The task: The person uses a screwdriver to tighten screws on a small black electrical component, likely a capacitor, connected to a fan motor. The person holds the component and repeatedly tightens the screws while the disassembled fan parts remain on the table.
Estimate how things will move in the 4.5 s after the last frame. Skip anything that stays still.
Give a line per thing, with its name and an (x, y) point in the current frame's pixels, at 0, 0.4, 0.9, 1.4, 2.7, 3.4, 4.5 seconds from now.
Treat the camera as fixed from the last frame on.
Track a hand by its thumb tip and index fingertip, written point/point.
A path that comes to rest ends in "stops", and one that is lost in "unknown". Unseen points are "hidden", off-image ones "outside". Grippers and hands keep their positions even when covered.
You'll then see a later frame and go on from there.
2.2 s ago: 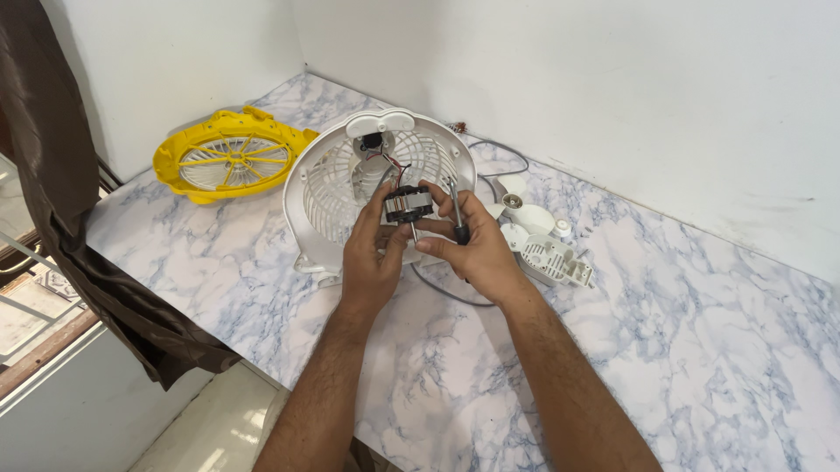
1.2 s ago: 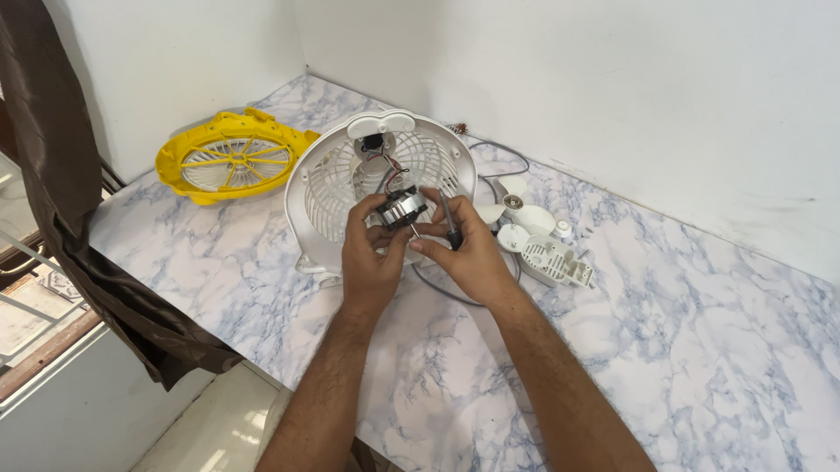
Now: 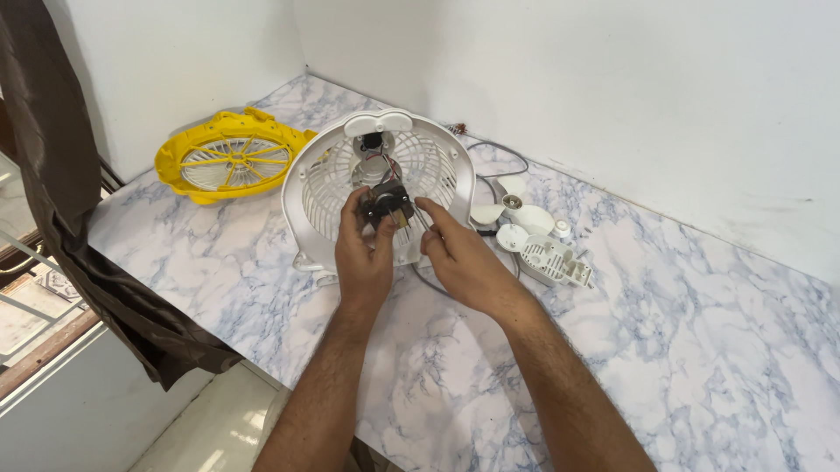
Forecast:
small black and silver fan motor: (386, 205) (385, 202) (381, 205) (380, 211) (384, 213) (386, 216) (408, 212)
black-handled screwdriver: (428, 227) (424, 221) (419, 222) (414, 222) (426, 244) (419, 228) (445, 219)
left hand: (389, 218)/(366, 189) (390, 217)/(365, 185) (396, 217)/(373, 184) (401, 224)/(372, 187) (403, 223)/(384, 192) (407, 224)/(388, 194) (416, 228)/(392, 193)
right hand: (429, 234)/(419, 201) (429, 231)/(416, 195) (427, 235)/(411, 201) (424, 235)/(405, 195) (421, 232)/(411, 222) (419, 228)/(418, 229) (425, 222)/(422, 236)

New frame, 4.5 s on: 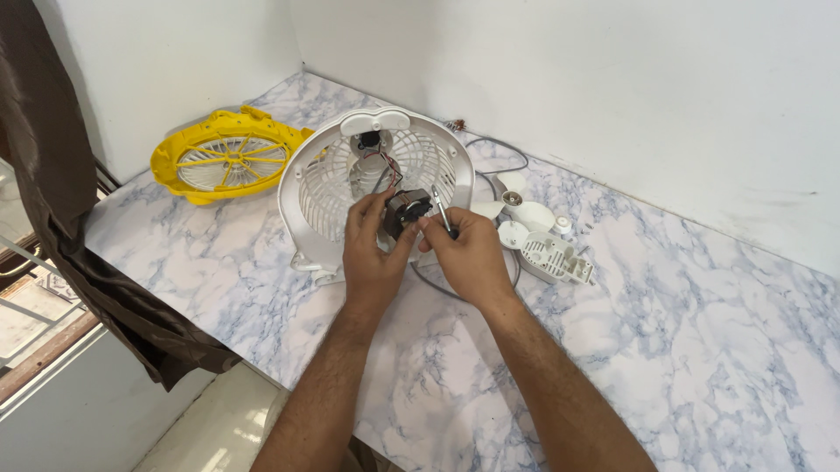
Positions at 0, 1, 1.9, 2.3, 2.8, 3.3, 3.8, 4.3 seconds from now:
small black and silver fan motor: (407, 211) (396, 209) (396, 214) (395, 214) (396, 214) (399, 221) (405, 220) (386, 205)
black-handled screwdriver: (445, 218) (407, 218) (411, 213) (420, 228) (414, 221) (424, 228) (423, 238) (453, 271)
left hand: (416, 227)/(392, 192) (403, 219)/(385, 186) (407, 220)/(389, 185) (404, 222)/(389, 187) (404, 223)/(387, 187) (408, 223)/(395, 189) (411, 231)/(401, 195) (383, 210)/(379, 191)
right hand: (425, 221)/(422, 235) (424, 248)/(416, 207) (435, 251)/(421, 207) (417, 234)/(412, 220) (416, 234)/(431, 234) (421, 238)/(436, 229) (412, 234)/(423, 238) (473, 277)/(457, 269)

